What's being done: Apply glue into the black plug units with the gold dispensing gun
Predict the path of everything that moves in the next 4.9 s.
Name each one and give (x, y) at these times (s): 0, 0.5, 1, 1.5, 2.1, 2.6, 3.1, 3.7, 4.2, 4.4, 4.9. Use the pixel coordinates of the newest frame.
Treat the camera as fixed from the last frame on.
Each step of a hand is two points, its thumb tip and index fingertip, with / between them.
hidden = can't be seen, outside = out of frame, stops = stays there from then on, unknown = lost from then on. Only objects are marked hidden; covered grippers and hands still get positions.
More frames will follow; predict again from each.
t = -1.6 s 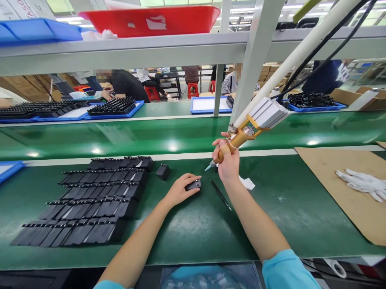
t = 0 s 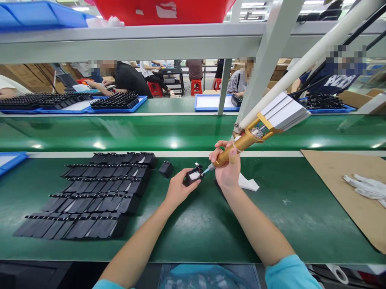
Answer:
gold glue dispensing gun: (243, 142) (241, 143) (240, 148) (238, 148) (266, 146) (289, 131) stops
black tweezers: (220, 190) (220, 190) (220, 190) (220, 190) (220, 190) (220, 190) (221, 188) (231, 183) (225, 190) stops
black plug unit: (193, 177) (194, 177) (200, 179) (201, 179) (198, 178) (202, 184) (202, 185) (206, 191) stops
left hand: (198, 180)/(195, 172) (200, 181)/(196, 171) (205, 185)/(201, 172) (205, 185)/(201, 172) (202, 183)/(200, 173) (205, 191)/(205, 177) (205, 191)/(206, 178) (208, 199)/(211, 185) stops
right hand: (232, 147)/(226, 147) (232, 150)/(224, 143) (229, 156)/(221, 148) (232, 156)/(223, 146) (243, 154)/(260, 147) (262, 165)/(288, 154) (226, 190)/(228, 192) (219, 187)/(222, 186) (214, 191)/(215, 190) stops

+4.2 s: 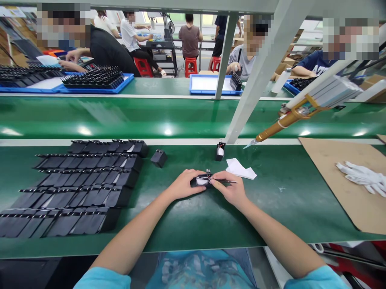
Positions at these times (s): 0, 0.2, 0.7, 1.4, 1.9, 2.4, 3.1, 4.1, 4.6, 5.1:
gold glue dispensing gun: (288, 120) (288, 120) (288, 120) (288, 120) (288, 120) (288, 120) (288, 120) (288, 120) (281, 126) (249, 127)
black tweezers: (223, 181) (222, 181) (223, 180) (230, 170) (232, 170) (233, 170) (237, 172) (223, 197) stops
black plug unit: (202, 181) (202, 181) (202, 180) (199, 177) (197, 178) (197, 178) (197, 174) (152, 157) stops
black plug unit: (220, 152) (220, 152) (220, 152) (220, 152) (220, 152) (220, 152) (220, 152) (220, 152) (206, 161) (192, 176)
left hand: (205, 188)/(208, 175) (205, 189)/(208, 175) (205, 189)/(207, 175) (202, 178)/(210, 168) (200, 180)/(208, 171) (202, 180)/(206, 175) (200, 178)/(201, 168) (216, 164)/(208, 141) (208, 174)/(210, 148) (192, 185)/(200, 167)
right hand: (212, 182)/(212, 180) (211, 181)/(211, 180) (213, 183)/(213, 182) (226, 165)/(226, 166) (227, 163)/(226, 165) (226, 164)/(225, 165) (229, 163)/(227, 164) (285, 139)/(302, 131) (263, 129)/(267, 121) (225, 129)/(231, 119)

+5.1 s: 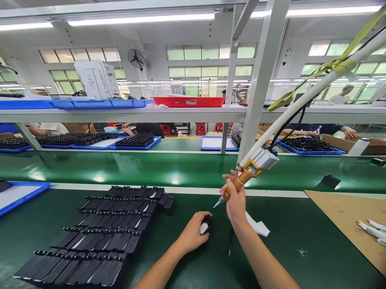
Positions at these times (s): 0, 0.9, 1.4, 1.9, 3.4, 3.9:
gold glue dispensing gun: (243, 177) (251, 180) (245, 183) (241, 179) (241, 180) (239, 182)
left hand: (205, 237)/(212, 216) (203, 226)/(202, 218) (207, 225)/(204, 217) (208, 223)/(205, 212) (208, 225)/(204, 214) (213, 227)/(209, 215)
right hand: (229, 179)/(232, 172) (232, 182)/(234, 178) (231, 186)/(231, 181) (232, 189)/(231, 181) (229, 188)/(229, 185) (228, 194)/(225, 191)

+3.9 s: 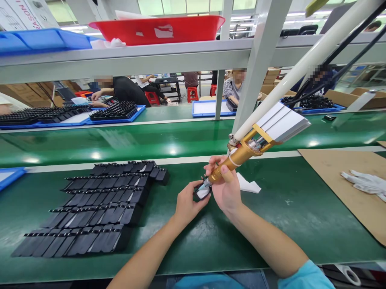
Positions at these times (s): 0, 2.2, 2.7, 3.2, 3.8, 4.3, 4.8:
gold glue dispensing gun: (241, 155) hidden hidden hidden (241, 151) (241, 148) (242, 147)
black plug unit: (202, 190) (199, 190) (199, 192) (194, 188) (186, 182) (169, 182) hidden
left hand: (207, 194)/(202, 183) (208, 189)/(206, 183) (206, 189)/(209, 185) (209, 193)/(204, 183) (186, 173)/(186, 170) (163, 170)/(173, 166) (170, 190)/(166, 182)

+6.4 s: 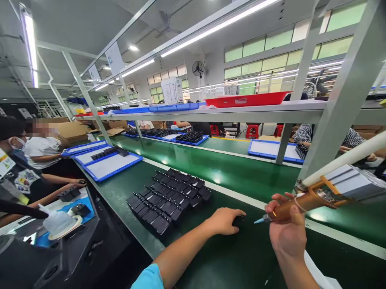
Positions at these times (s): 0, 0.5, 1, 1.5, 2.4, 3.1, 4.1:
gold glue dispensing gun: (305, 202) (300, 204) (297, 206) (307, 202) (307, 200) (305, 202) (303, 203)
black plug unit: (238, 220) (227, 226) (226, 222) (228, 219) (240, 215) (246, 210) (251, 217)
left hand: (241, 232)/(248, 214) (250, 232)/(253, 225) (249, 240)/(250, 218) (245, 231)/(250, 220) (240, 228)/(243, 221) (240, 228)/(242, 215) (248, 237)/(247, 223)

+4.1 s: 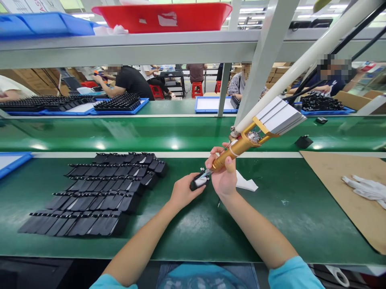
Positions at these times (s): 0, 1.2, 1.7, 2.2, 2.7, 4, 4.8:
black plug unit: (200, 181) (198, 180) (193, 180) (194, 181) (194, 182) (176, 175) (181, 180)
left hand: (202, 186)/(201, 176) (203, 185)/(199, 175) (198, 184)/(198, 172) (196, 181)/(202, 173) (199, 182)/(201, 177) (172, 165)/(181, 157) (175, 167)/(171, 156)

